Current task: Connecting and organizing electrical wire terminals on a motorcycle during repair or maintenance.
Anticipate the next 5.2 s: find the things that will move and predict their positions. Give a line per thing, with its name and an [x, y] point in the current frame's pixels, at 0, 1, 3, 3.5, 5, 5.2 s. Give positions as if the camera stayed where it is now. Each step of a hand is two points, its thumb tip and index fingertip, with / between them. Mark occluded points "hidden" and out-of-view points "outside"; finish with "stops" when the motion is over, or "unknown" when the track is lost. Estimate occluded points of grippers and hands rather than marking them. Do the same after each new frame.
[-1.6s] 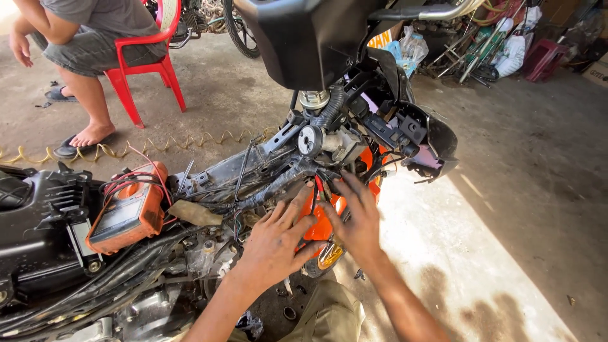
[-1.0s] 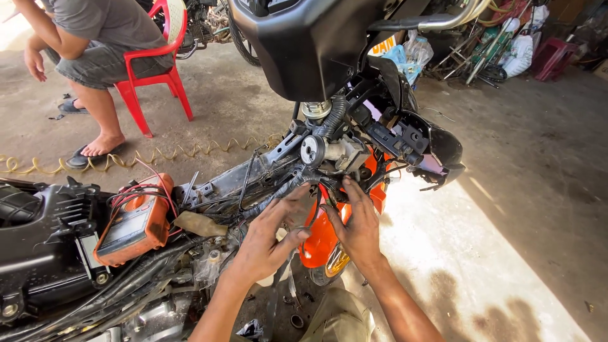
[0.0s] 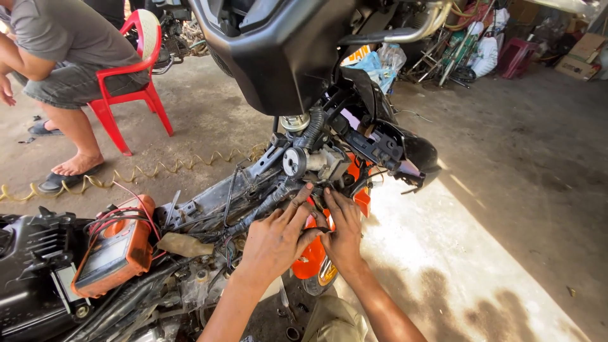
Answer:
strip of black electrical tape: hidden [243, 332] [266, 338] [252, 330] [263, 253] [262, 249]
left hand: [321, 230]/[309, 213] [254, 330]/[272, 325] [276, 335]/[283, 326] [254, 321]/[257, 313] [257, 231]/[255, 230] [261, 230]/[256, 237]
right hand: [314, 215]/[325, 192] [330, 196]/[330, 189] [344, 215]/[337, 219] [252, 324]/[247, 316] [246, 237]/[230, 230] [246, 244]/[233, 231]

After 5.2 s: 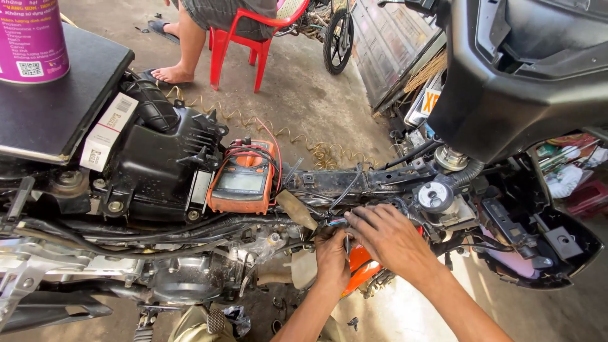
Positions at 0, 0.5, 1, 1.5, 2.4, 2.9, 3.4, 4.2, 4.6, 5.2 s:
black wiring harness with exposed coloured wires: [342, 221] [348, 220] [350, 219] [349, 216] [347, 213] [347, 215] [354, 217] [356, 217] [352, 217] [348, 215]
strip of black electrical tape: [347, 244] [336, 230] [340, 231] [341, 245] [347, 192] [347, 187] [348, 209] [349, 244] [359, 234] [360, 200]
left hand: [353, 227]/[348, 231] [351, 223]/[350, 221] [352, 222]/[353, 228] [352, 243]/[356, 241] [357, 180]/[359, 183] [358, 161]/[358, 169] [359, 231]/[365, 217] [358, 264]/[359, 265] [365, 248]/[353, 258] [378, 157]/[375, 176]
right hand: [351, 234]/[346, 216] [352, 226]/[347, 203] [354, 228]/[350, 211] [356, 225]/[352, 211] [360, 225]/[364, 218] [356, 226]/[356, 222] [365, 232]/[358, 210] [369, 230]/[368, 213] [369, 231]/[364, 214] [368, 228]/[364, 217]

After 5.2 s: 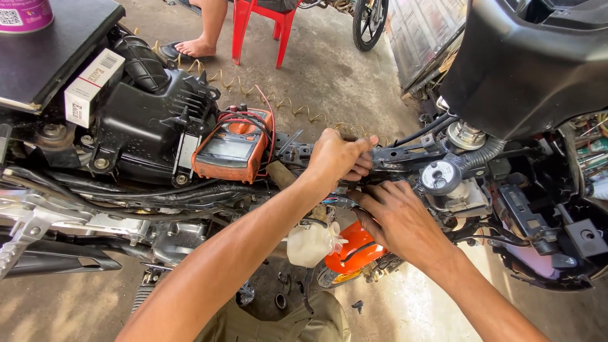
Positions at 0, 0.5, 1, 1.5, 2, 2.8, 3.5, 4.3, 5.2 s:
black wiring harness with exposed coloured wires: [340, 200] [348, 205] [352, 208] [351, 202] [346, 201] [352, 204] [352, 207] [359, 205] [367, 200]
strip of black electrical tape: [351, 184] [355, 206] [358, 224] [357, 229] [355, 184] [360, 219] [365, 217] [363, 206] hidden
left hand: [375, 138]/[371, 159] [343, 237]/[337, 213] [367, 236]/[370, 230] [368, 240]/[362, 261] [370, 161]/[366, 174] [361, 227]/[353, 211] [372, 222]/[372, 229] [364, 210]/[362, 226] [366, 217]/[372, 203]
right hand: [357, 215]/[355, 204] [365, 228]/[362, 206] [367, 230]/[366, 213] [375, 219]/[375, 210] [378, 215]/[370, 206] [374, 222]/[369, 207] [393, 200]/[383, 196] [373, 201]/[383, 206] [382, 217]/[376, 194]

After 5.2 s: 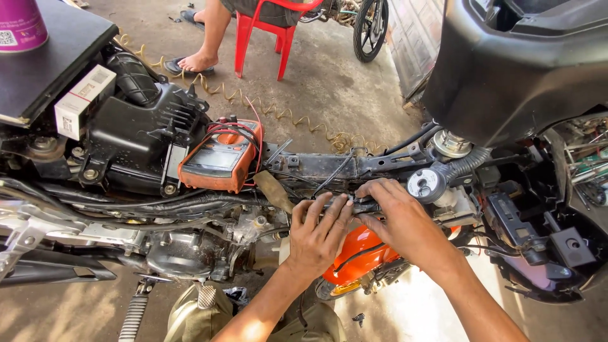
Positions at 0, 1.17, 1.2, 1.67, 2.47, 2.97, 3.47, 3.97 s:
black wiring harness with exposed coloured wires: [353, 204] [357, 206] [358, 206] [337, 207] [343, 207] stops
left hand: [348, 220]/[354, 206] [360, 210]/[352, 202] [360, 208]/[352, 203] [328, 208]/[319, 210] [233, 295]/[244, 276] outside outside outside
right hand: [365, 221]/[359, 197] [370, 216]/[360, 203] [369, 216]/[360, 202] [343, 224]/[344, 198] [332, 217]/[319, 199] [302, 221]/[281, 205] unknown

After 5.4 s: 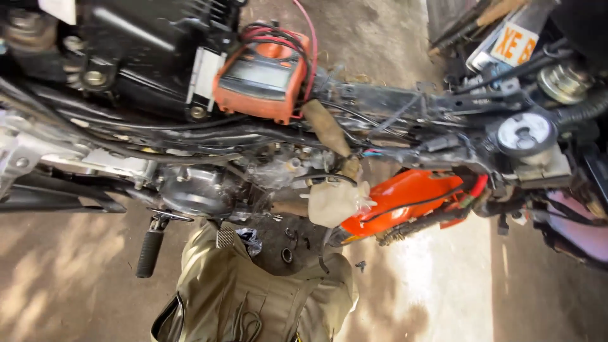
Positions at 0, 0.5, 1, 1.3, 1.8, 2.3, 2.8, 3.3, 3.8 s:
strip of black electrical tape: hidden hidden [393, 292] [412, 267] [377, 208] [377, 194] [376, 180] [376, 167] hidden

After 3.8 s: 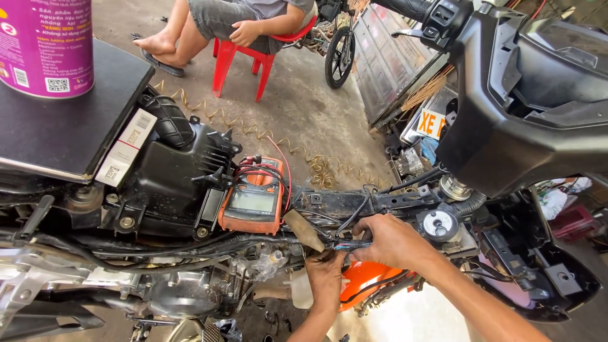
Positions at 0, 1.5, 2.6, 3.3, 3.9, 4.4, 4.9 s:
black wiring harness with exposed coloured wires: [350, 245] [346, 240] [340, 232] [343, 238] [347, 242] stops
strip of black electrical tape: hidden [337, 271] [345, 212] [346, 220] [347, 228] [349, 262] [349, 269]
left hand: [347, 247]/[343, 261] [335, 297]/[337, 295] [362, 195]/[357, 202] [423, 226]/[407, 190] [348, 269]/[340, 249] [351, 275]/[349, 279] [358, 291]/[358, 290]
right hand: [352, 259]/[356, 236] [352, 256]/[348, 234] [351, 255]/[354, 245] [352, 259]/[349, 237] [360, 260]/[361, 250] [364, 261]/[356, 244] [363, 262]/[358, 239]

